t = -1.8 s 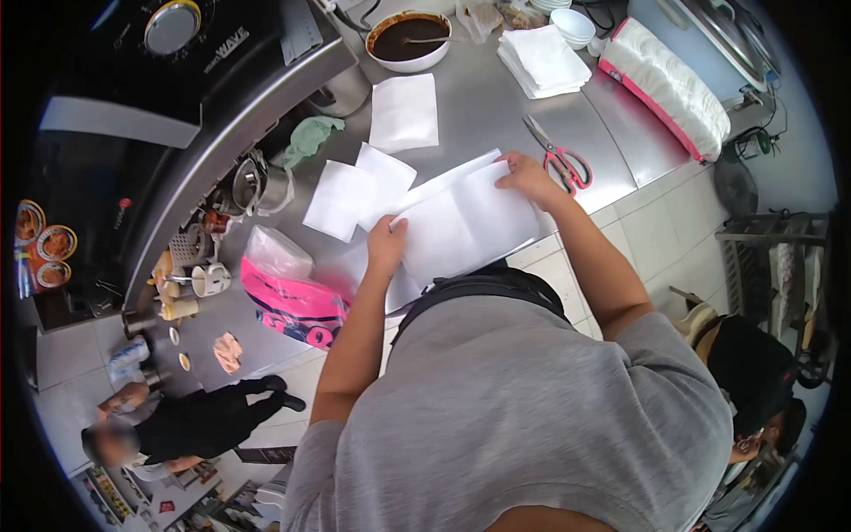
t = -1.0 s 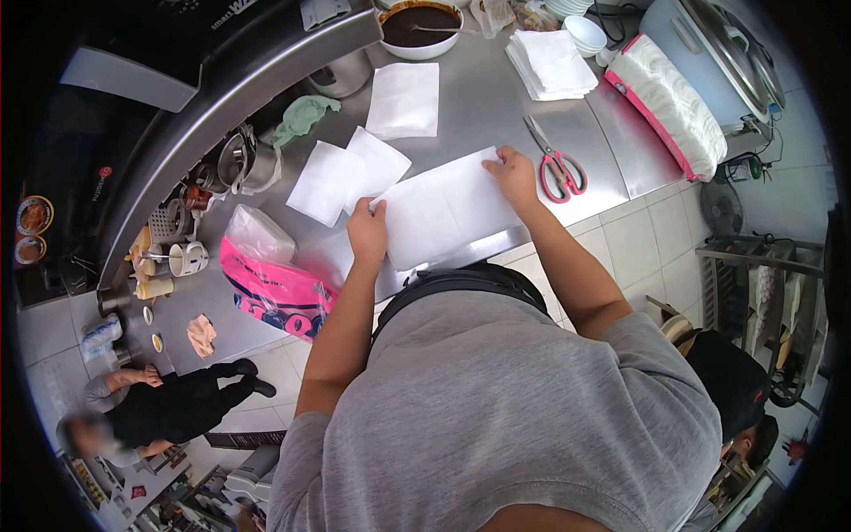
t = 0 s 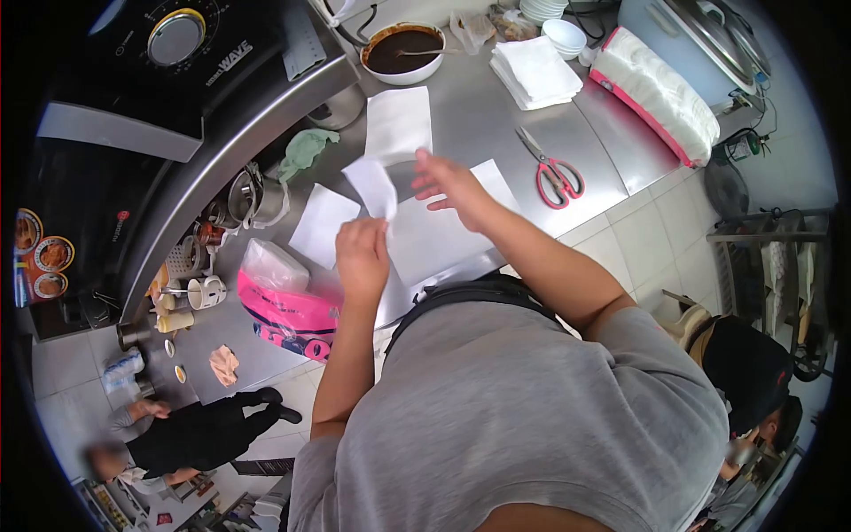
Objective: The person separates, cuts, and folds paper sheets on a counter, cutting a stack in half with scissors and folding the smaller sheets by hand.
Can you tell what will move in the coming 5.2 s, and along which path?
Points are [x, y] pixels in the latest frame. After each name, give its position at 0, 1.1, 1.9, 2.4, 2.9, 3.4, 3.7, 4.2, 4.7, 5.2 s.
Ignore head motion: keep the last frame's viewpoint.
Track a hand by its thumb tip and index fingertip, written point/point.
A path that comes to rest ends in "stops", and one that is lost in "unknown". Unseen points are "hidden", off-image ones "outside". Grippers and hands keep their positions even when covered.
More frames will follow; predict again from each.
white paper sheet: [374, 188] [420, 198] [448, 224] [437, 214] [436, 206] [436, 206] [436, 206] hidden hidden hidden
white paper sheet: [322, 223] [322, 223] [322, 223] [322, 223] [314, 210] [370, 228] [401, 243] [434, 244] [436, 224] [444, 222]
left hand: [381, 227]/[379, 225] [431, 242]/[398, 200] [393, 223]/[388, 233] [393, 223]/[381, 235] [334, 229]/[330, 228] [369, 206]/[381, 210] [384, 211]/[389, 217] [379, 221]/[394, 220] [370, 231]/[391, 226] [386, 244]/[388, 240]
right hand: [414, 171]/[416, 176] [417, 210]/[417, 221] [490, 182]/[491, 167] [489, 176]/[493, 154] [426, 237]/[423, 212] [406, 224]/[407, 223] [412, 217]/[410, 211] [442, 186]/[434, 196] [474, 195]/[476, 180] [490, 186]/[494, 162]

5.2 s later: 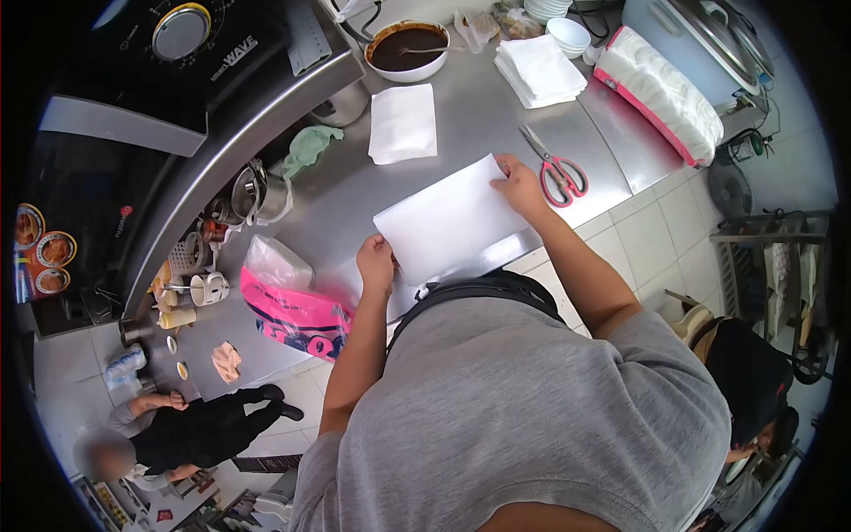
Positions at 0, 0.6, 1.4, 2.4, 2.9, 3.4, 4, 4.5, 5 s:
white paper sheet: hidden [402, 121] [397, 149] [443, 181] [469, 184] [519, 127] [451, 218] [444, 219] [439, 226]
left hand: [389, 241]/[392, 238] [370, 235]/[357, 230] [391, 213]/[373, 198] [388, 218]/[446, 182] [394, 191]/[396, 185] [462, 179]/[446, 174] [390, 232]/[389, 237] [385, 230]/[366, 228] [465, 247]/[452, 205]
right hand: [494, 184]/[498, 160] [436, 166]/[428, 145] [402, 147]/[401, 150] [488, 145]/[469, 154] [539, 165]/[517, 163] [548, 92]/[534, 83] [493, 180]/[505, 181] [489, 180]/[500, 158] [403, 156]/[397, 146]

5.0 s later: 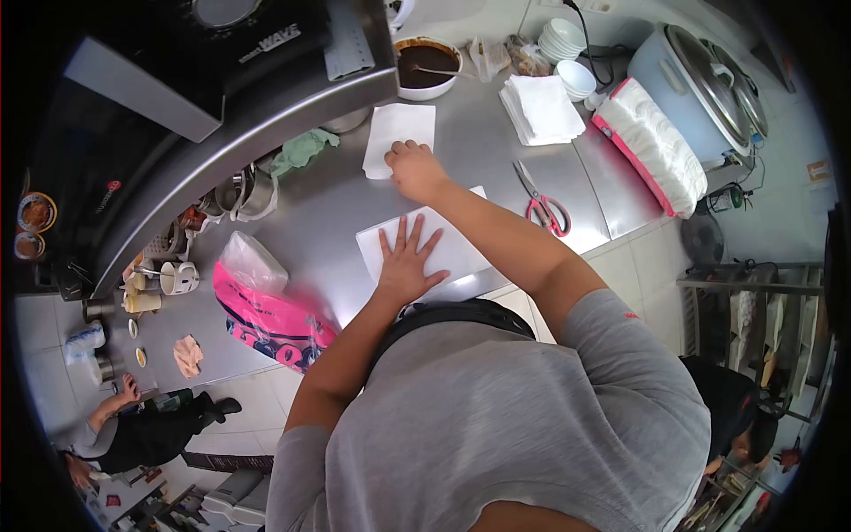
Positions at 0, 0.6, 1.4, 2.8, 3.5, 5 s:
white paper sheet: [400, 137] [400, 137] [400, 137] [384, 155] [398, 232] [444, 228]
right hand: [399, 175]/[394, 163] [400, 161]/[397, 161] [397, 148]/[397, 150] [377, 153]/[377, 155] [403, 212]/[397, 218] [483, 203]/[472, 208]

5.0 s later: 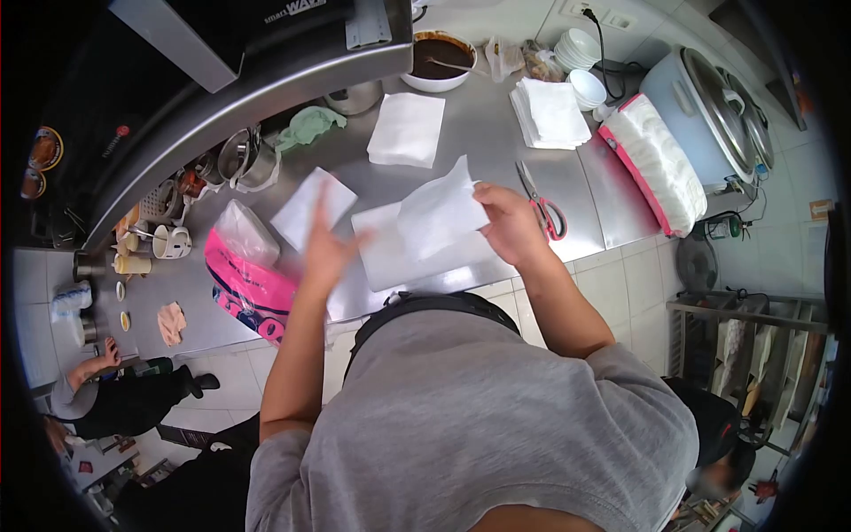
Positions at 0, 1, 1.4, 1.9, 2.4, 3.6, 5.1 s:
pink-handled scissors: [540, 202] [540, 202] [540, 202] [540, 202] [540, 202] [540, 202] [539, 279]
white paper sheet: [440, 213] [405, 220] [415, 232] [409, 238] [428, 235] [421, 237] hidden
white paper sheet: [312, 209] [287, 195] stops
left hand: [357, 218]/[322, 189] [383, 220]/[419, 212] [392, 226]/[426, 223] [363, 223]/[397, 216] [378, 256]/[371, 238] [363, 255]/[348, 238] [459, 297]/[451, 257]
right hand: [481, 192]/[470, 196] [414, 232]/[410, 239] [426, 218]/[415, 224] [455, 208]/[439, 212] [491, 206]/[494, 198] [485, 229]/[497, 200] [531, 300]/[545, 281]

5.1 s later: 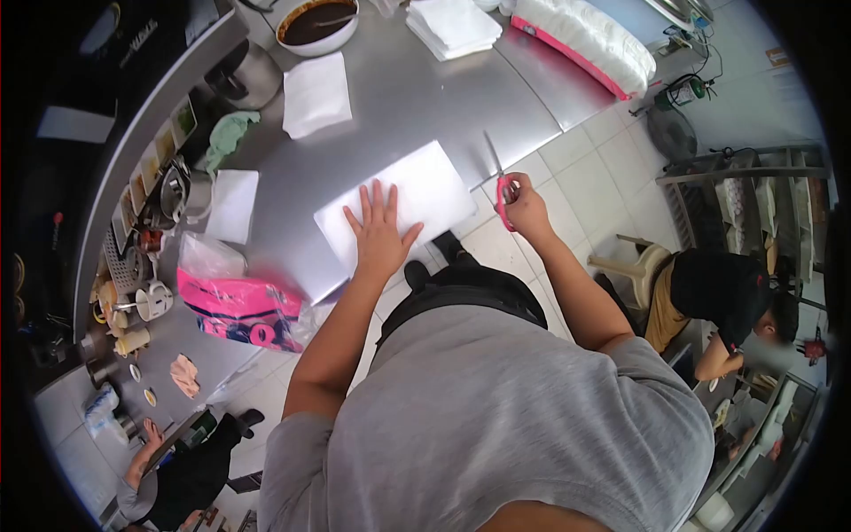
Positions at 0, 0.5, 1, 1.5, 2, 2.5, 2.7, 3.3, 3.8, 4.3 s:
pink-handled scissors: [503, 182] [470, 284] [438, 265] [432, 265] [431, 253] [470, 273] [491, 279] [495, 295] [489, 314] [475, 324]
stack of white paper sheets: [396, 206] [394, 213] [400, 219] [398, 219] [399, 217] [401, 246] [426, 242] [447, 259] [460, 281] [457, 308]
left hand: [421, 228]/[398, 192] [411, 245]/[414, 246] [417, 244]/[417, 248] [417, 245]/[418, 249] [421, 250]/[423, 254] [386, 220]/[374, 173] [398, 245]/[420, 207] [407, 267]/[443, 219] [406, 295]/[447, 244] [411, 314]/[440, 256]
right hand: [500, 205]/[509, 181] [464, 295]/[460, 282] [424, 268]/[432, 274] [421, 266]/[434, 277] [419, 256]/[433, 269] [461, 293]/[456, 280] [480, 306]/[469, 281] [483, 331]/[450, 270] [481, 350]/[438, 268] [466, 364]/[448, 319]

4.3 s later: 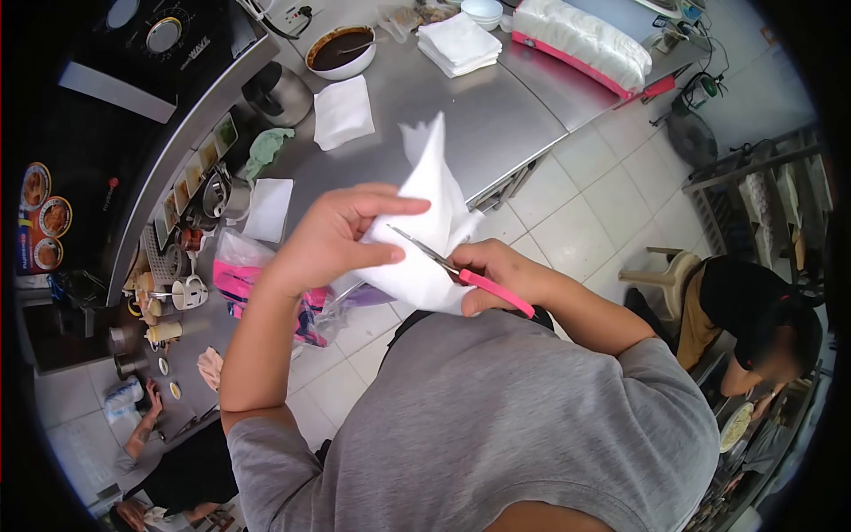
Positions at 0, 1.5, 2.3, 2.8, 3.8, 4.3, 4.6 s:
pink-handled scissors: [461, 273] [468, 110] [440, 60] stops
stack of white paper sheets: [423, 226] [386, 152] [386, 152] [392, 160] [408, 60] [394, 97] [413, 132]
half stack of white paper sheets: hidden [364, 231] [368, 87] hidden hidden hidden hidden
left hand: [400, 258]/[423, 205] [354, 210]/[344, 189] [315, 164]/[304, 159] [377, 190]/[374, 197] [354, 169]/[339, 160] [326, 149]/[340, 148] [342, 138]/[390, 129]
right hand: [457, 317]/[445, 283] [478, 132]/[481, 114] [393, 102]/[389, 91] [401, 189]/[387, 170] [406, 106]/[399, 98] [418, 117]/[408, 103] [416, 117]/[405, 118]

